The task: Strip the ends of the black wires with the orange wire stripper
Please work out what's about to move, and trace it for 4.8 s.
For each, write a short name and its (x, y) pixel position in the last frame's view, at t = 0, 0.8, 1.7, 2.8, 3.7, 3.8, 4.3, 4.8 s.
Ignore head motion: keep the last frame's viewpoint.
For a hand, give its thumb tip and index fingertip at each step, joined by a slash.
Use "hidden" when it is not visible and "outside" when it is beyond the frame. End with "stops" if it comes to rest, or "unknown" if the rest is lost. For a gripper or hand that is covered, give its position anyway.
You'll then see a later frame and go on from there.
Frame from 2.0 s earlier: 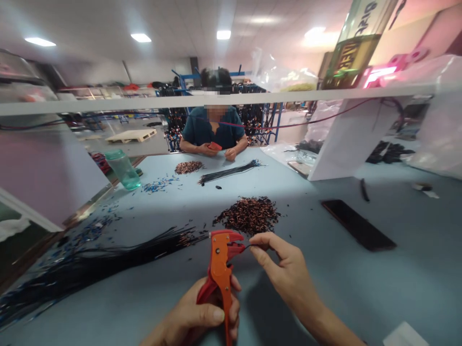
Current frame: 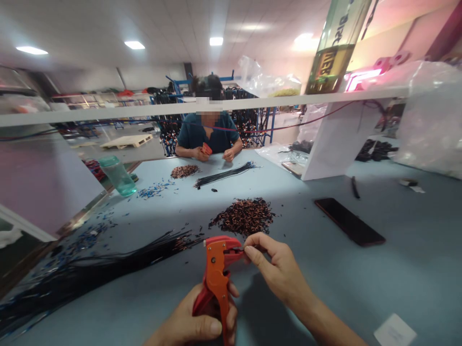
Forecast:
orange and red wire stripper: (216, 278) (217, 280) (217, 282) (216, 283) (214, 278) (215, 277) (215, 277) (202, 264)
short black wire: (244, 249) (243, 250) (244, 251) (245, 252) (242, 252) (242, 250) (243, 249) (251, 235)
left hand: (222, 329)/(236, 293) (226, 326)/(235, 303) (231, 319)/(232, 307) (232, 316)/(227, 313) (231, 307)/(222, 310) (231, 306)/(223, 309) (231, 303)/(225, 310) (215, 284)/(220, 278)
right hand: (248, 247)/(246, 258) (247, 247)/(244, 259) (246, 248)/(244, 258) (247, 248)/(244, 257) (245, 249)/(242, 257) (245, 249)/(241, 256) (245, 247)/(243, 257) (254, 233)/(252, 238)

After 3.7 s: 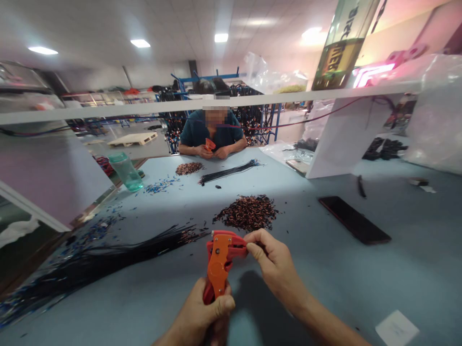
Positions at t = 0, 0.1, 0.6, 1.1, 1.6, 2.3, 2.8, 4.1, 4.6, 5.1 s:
orange and red wire stripper: (218, 269) (218, 268) (219, 268) (206, 255) (214, 262) (213, 272) (228, 281) (211, 268) (212, 272) (215, 274)
short black wire: (245, 245) (245, 243) (246, 242) (254, 230) (248, 237) (235, 259) hidden (232, 259) (232, 262) (230, 264)
left hand: (234, 296)/(225, 299) (234, 294)/(226, 298) (233, 292)/(228, 299) (219, 274)/(224, 269) (230, 292)/(232, 280) (231, 288)/(229, 281) (230, 288)/(226, 267) (224, 280)/(225, 273) (228, 293)/(231, 280) (231, 300)/(235, 296)
right hand: (248, 243)/(244, 250) (248, 242)/(244, 249) (248, 241)/(246, 250) (257, 228)/(255, 232) (249, 239)/(247, 242) (238, 257)/(235, 264) (232, 264)/(234, 266) (233, 259)/(237, 269) (232, 262)/(235, 274) (231, 266)/(232, 279)

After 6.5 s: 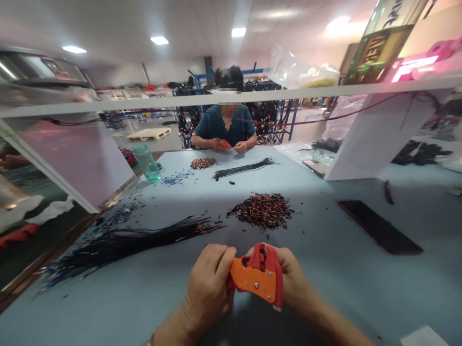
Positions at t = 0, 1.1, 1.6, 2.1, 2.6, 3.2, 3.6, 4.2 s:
orange and red wire stripper: (245, 277) (247, 275) (246, 276) (244, 273) (242, 269) (226, 255) (213, 239) (234, 255)
left hand: (234, 272)/(238, 251) (235, 271)/(238, 254) (236, 271)/(238, 257) (233, 268)/(236, 265) (236, 266)/(234, 273) (237, 266)/(231, 271) (225, 255)/(230, 248) (241, 286)/(251, 276)
right hand: (252, 266)/(253, 276) (247, 266)/(247, 273) (247, 265)/(247, 274) (246, 262)/(247, 272) (247, 263)/(247, 278) (255, 245)/(249, 242) (256, 246)/(251, 248) (261, 243)/(257, 245)

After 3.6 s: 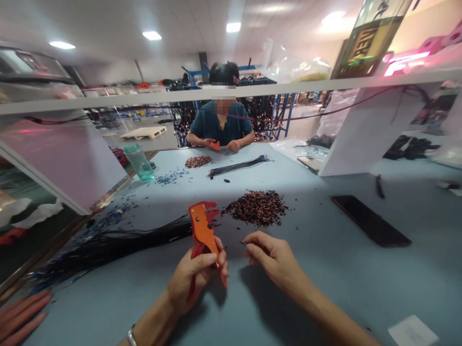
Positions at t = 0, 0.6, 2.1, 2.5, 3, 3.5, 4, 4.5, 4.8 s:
orange and red wire stripper: (205, 238) (226, 254) (229, 263) (230, 263) (229, 264) (228, 264) stops
short black wire: (245, 243) (250, 239) (258, 236) stops
left hand: (217, 255)/(222, 247) (232, 285)/(243, 275) (238, 301)/(244, 290) (238, 303)/(244, 294) (240, 303)/(242, 295) (242, 297)/(237, 296) (245, 294)/(236, 293) (243, 289)/(234, 293) (242, 287)/(234, 291)
right hand: (248, 244)/(243, 246) (253, 241)/(249, 243) (263, 236)/(258, 243) stops

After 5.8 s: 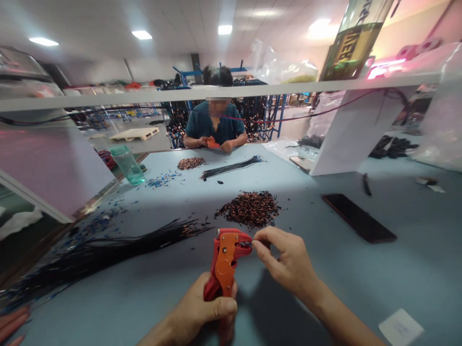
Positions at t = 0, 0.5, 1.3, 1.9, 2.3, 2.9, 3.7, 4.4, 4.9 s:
short black wire: (252, 242) (253, 243) (253, 241) (254, 241) (261, 231) (254, 241) stops
left hand: (239, 304)/(231, 305) (237, 313)/(234, 302) (237, 312)/(235, 303) (238, 312)/(236, 303) (233, 300)/(234, 291) (236, 315)/(237, 302) (239, 308)/(234, 304) (239, 298)/(230, 301) (241, 288)/(233, 298)
right hand: (256, 240)/(255, 251) (256, 238)/(258, 251) (255, 235)/(258, 249) (261, 231)/(261, 244) (261, 228)/(264, 241) (257, 235)/(260, 248) (255, 235)/(258, 248) (255, 237)/(258, 250) (257, 234)/(261, 248)

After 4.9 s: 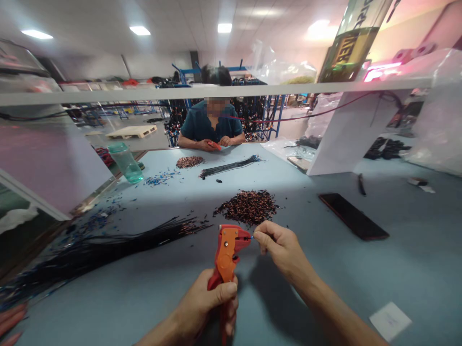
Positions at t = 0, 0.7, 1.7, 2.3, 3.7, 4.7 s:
orange and red wire stripper: (225, 263) (228, 260) (225, 265) (214, 254) (208, 254) (223, 266)
short black wire: (253, 237) (254, 232) (250, 239) (258, 231) (232, 274) (253, 239)
left hand: (239, 283)/(231, 293) (238, 272)/(237, 287) (236, 282)/(233, 293) (225, 275)/(228, 281) (228, 273)/(225, 266) (239, 304)/(238, 292)
right hand: (255, 232)/(259, 244) (254, 229)/(259, 240) (251, 238)/(249, 244) (262, 231)/(258, 235) (232, 272)/(228, 280) (253, 240)/(251, 243)

